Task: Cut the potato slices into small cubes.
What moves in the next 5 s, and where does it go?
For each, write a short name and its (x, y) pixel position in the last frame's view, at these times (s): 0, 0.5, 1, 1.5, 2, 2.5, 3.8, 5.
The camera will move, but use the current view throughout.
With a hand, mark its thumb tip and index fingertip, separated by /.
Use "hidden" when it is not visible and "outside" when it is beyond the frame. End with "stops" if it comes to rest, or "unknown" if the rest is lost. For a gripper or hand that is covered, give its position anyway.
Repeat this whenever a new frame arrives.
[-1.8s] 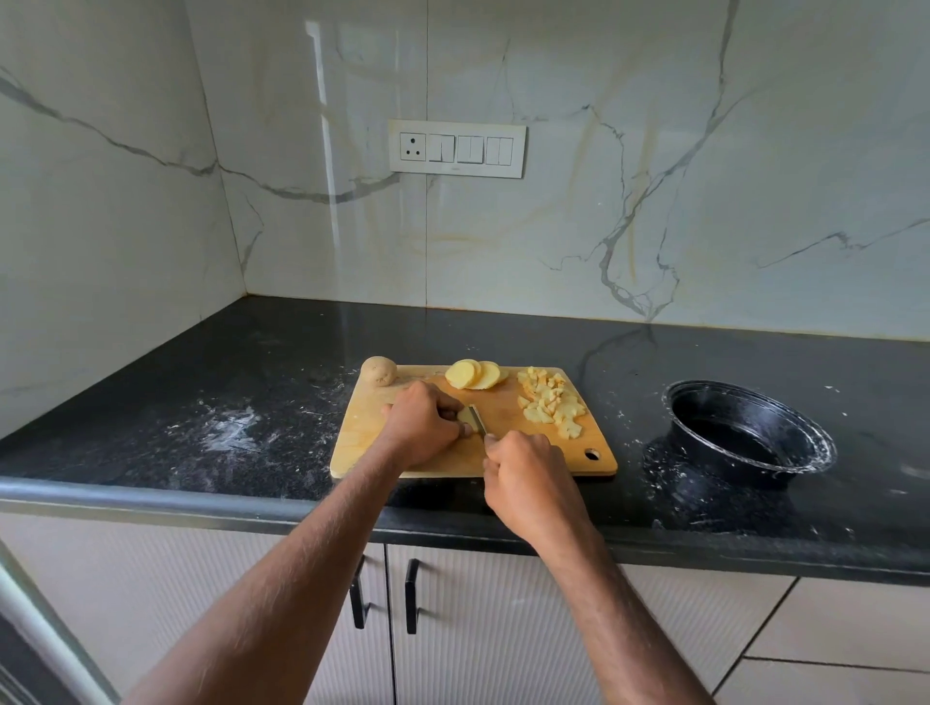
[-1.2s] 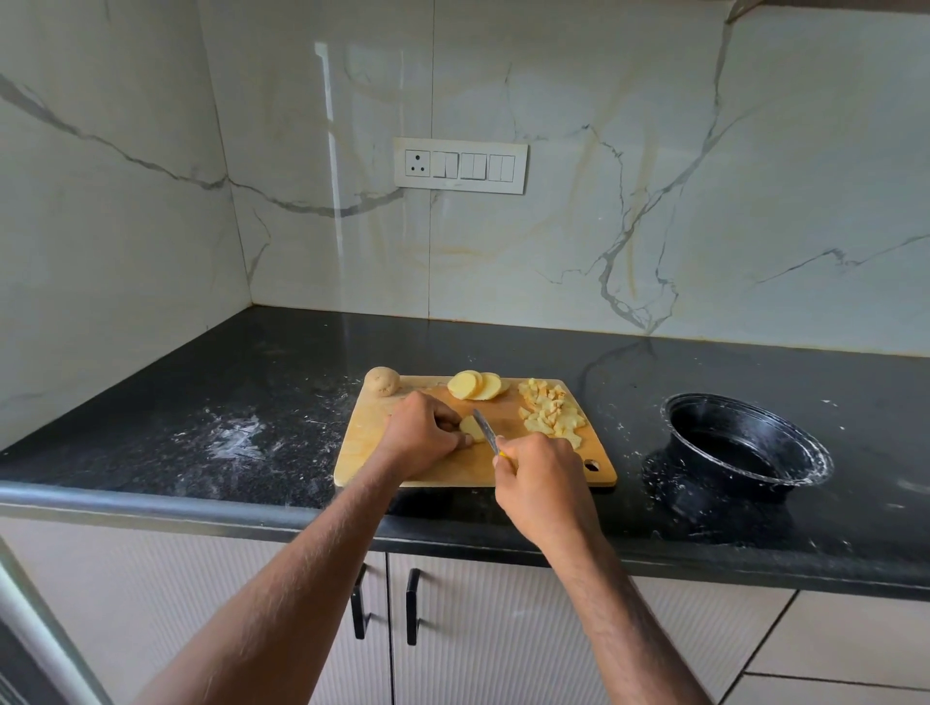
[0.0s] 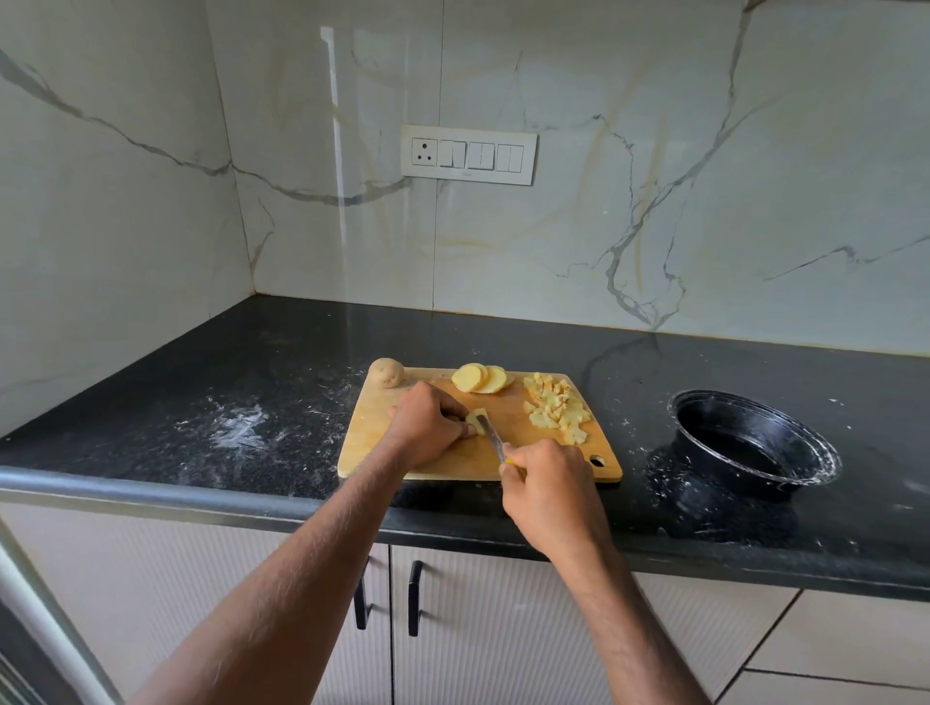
small knife with yellow handle: (496, 442) (484, 433) (479, 431) (482, 436) (505, 404) (508, 410) (491, 426) (484, 426)
left hand: (474, 425)/(470, 412) (465, 425)/(466, 415) (468, 426)/(469, 421) (471, 423)/(470, 418) (475, 416)/(464, 430) (488, 422)/(467, 432) (478, 414)/(476, 413) (474, 422)/(471, 419)
right hand: (506, 456)/(503, 448) (486, 443)/(489, 422) (484, 440)/(482, 438) (488, 461)/(486, 443) (512, 429)/(513, 410) (513, 434)/(515, 412) (507, 451)/(505, 462) (496, 451)/(491, 445)

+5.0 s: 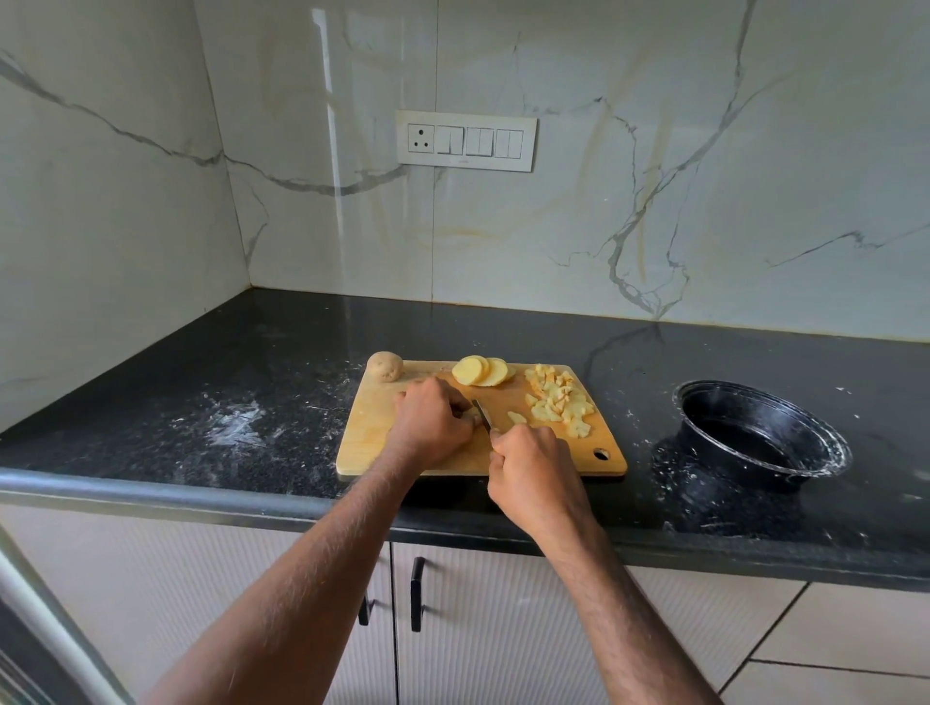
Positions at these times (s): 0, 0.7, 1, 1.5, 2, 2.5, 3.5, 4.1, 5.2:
small knife with yellow handle: (485, 420) (484, 419) (479, 421) (489, 429) (467, 427) (533, 412) (517, 387) stops
round potato slice: (466, 371) (466, 371) (466, 371) (466, 371) (466, 371) (466, 371) (471, 367) (468, 369) (477, 416)
left hand: (475, 416)/(471, 413) (464, 421)/(460, 422) (461, 417)/(462, 419) (464, 415)/(467, 413) (441, 392)/(453, 384) (446, 404)/(462, 395) (484, 372)/(461, 351) (486, 375)/(466, 351) (481, 405)/(478, 405)
right hand: (498, 446)/(493, 440) (488, 434)/(491, 416) (486, 441)/(484, 434) (502, 448)/(502, 452) (476, 447)/(474, 436) (540, 426)/(541, 414) (520, 407)/(524, 389) stops

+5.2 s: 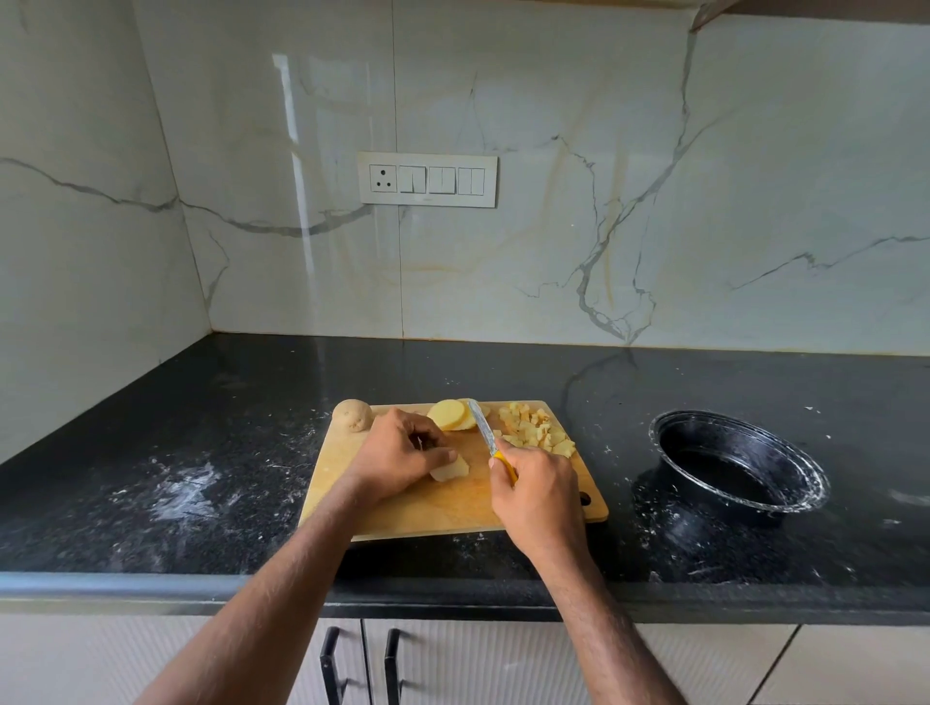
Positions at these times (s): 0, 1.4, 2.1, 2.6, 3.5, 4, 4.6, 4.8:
small knife with yellow handle: (490, 438) (486, 439) (464, 472) (456, 468) (491, 493) (455, 472) (445, 464) (447, 467)
left hand: (454, 452)/(450, 453) (464, 475)/(437, 454) (456, 469)/(441, 452) (453, 469)/(434, 460) (454, 472)/(436, 449) (437, 466)/(435, 451) stops
right hand: (493, 456)/(498, 435) (493, 462)/(495, 441) (472, 487)/(475, 460) (464, 476)/(467, 466) (505, 511)/(506, 502) (460, 487)/(462, 477) (451, 478)/(454, 469) (456, 485)/(457, 480)

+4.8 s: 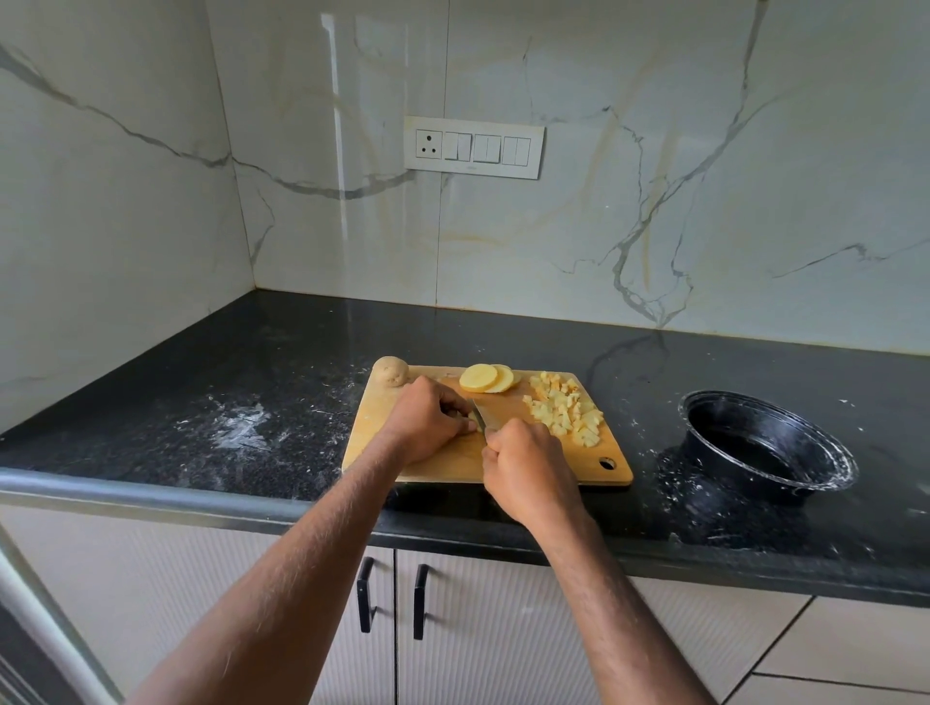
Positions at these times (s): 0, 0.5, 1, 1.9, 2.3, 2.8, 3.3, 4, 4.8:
small knife with yellow handle: (481, 423) (523, 431) (527, 425) (540, 435) (540, 436) (517, 421) (520, 434) (509, 422) (513, 438)
round potato slice: (474, 422) (485, 420) (493, 418) (503, 424) (505, 426) (501, 423) stops
left hand: (472, 424)/(471, 410) (474, 423)/(469, 413) (502, 421)/(486, 412) (489, 423)/(499, 403) (514, 433)/(507, 411) (507, 422)/(497, 404) (506, 423)/(498, 406) (501, 433)/(494, 419) (498, 435)/(491, 420)
right hand: (489, 439)/(490, 436) (538, 446)/(533, 428) (535, 439)/(534, 426) (542, 452)/(544, 440) (543, 452)/(545, 436) (521, 438)/(522, 420) (531, 449)/(533, 463) (515, 440)/(516, 428) (525, 461)/(522, 455)

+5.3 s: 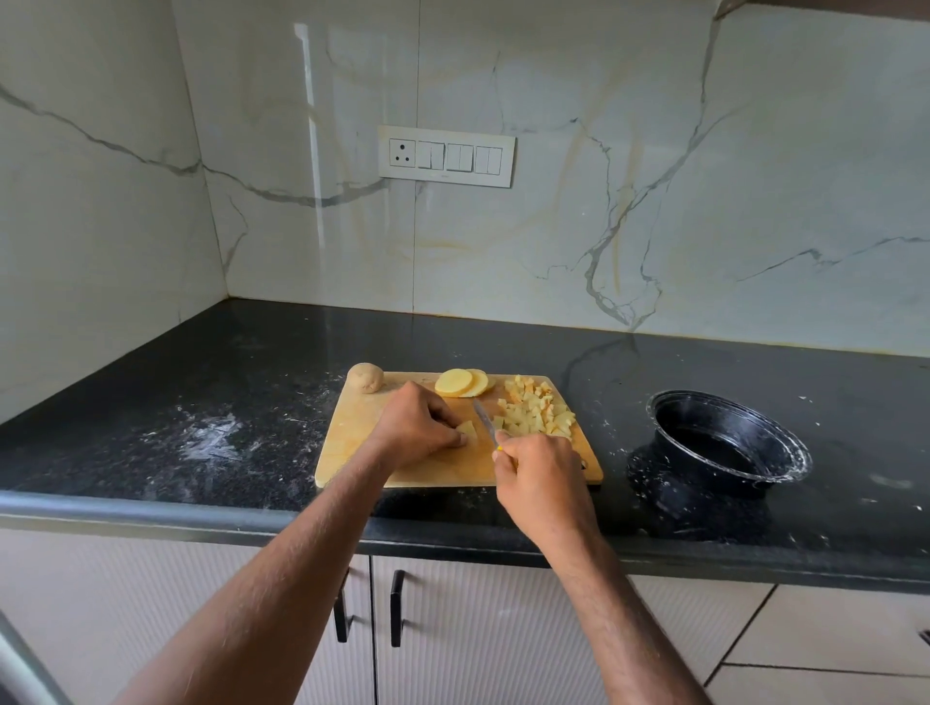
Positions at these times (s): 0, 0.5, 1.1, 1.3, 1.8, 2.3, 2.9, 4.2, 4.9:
small knife with yellow handle: (488, 424) (466, 426) (481, 446) (502, 442) (481, 439) (516, 413) (518, 391) (516, 391) (510, 393)
left hand: (467, 441)/(462, 429) (462, 439)/(460, 429) (462, 440)/(459, 429) (462, 437)/(460, 430) (440, 402)/(447, 400) (444, 403)/(449, 401) (452, 410)/(456, 408) (452, 385)/(450, 360) (437, 371)/(435, 367)
right hand: (497, 447)/(497, 441) (472, 440)/(471, 434) (493, 467)/(490, 466) (514, 459)/(517, 473) (493, 458)/(491, 457) (531, 427)/(525, 416) (522, 413)/(524, 394) (521, 420)/(525, 401) (516, 419)/(519, 399)

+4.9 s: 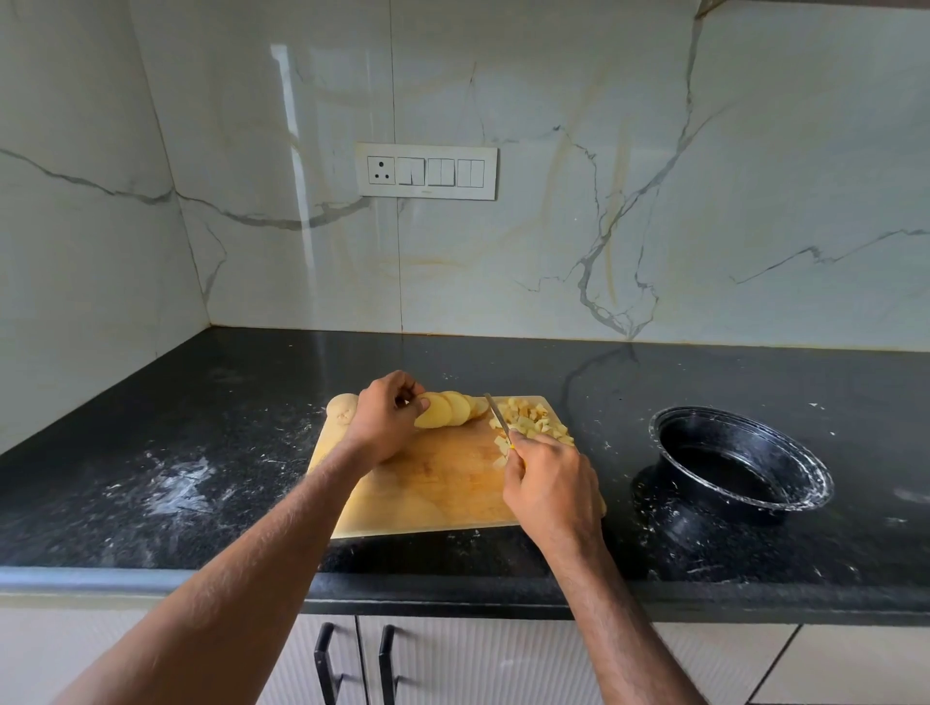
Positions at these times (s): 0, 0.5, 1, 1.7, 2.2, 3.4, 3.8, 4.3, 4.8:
small knife with yellow handle: (501, 422) (503, 422) (495, 443) (490, 458) (472, 473) (465, 463) (457, 458) (457, 460) (480, 488)
round potato slice: (432, 410) (414, 415) (442, 456) (431, 457) (430, 458) (438, 464) stops
left hand: (423, 400)/(421, 396) (430, 413)/(429, 405) (451, 477)/(450, 425) (444, 474)/(436, 435) (445, 473)/(438, 436) (453, 479)/(441, 446) stops
right hand: (509, 450)/(512, 427) (512, 450)/(513, 430) (503, 467)/(503, 443) (500, 474)/(497, 451) (475, 485)/(481, 479) (471, 484)/(473, 453) (468, 480)/(467, 471) (469, 484)/(470, 491) (498, 509)/(502, 527)

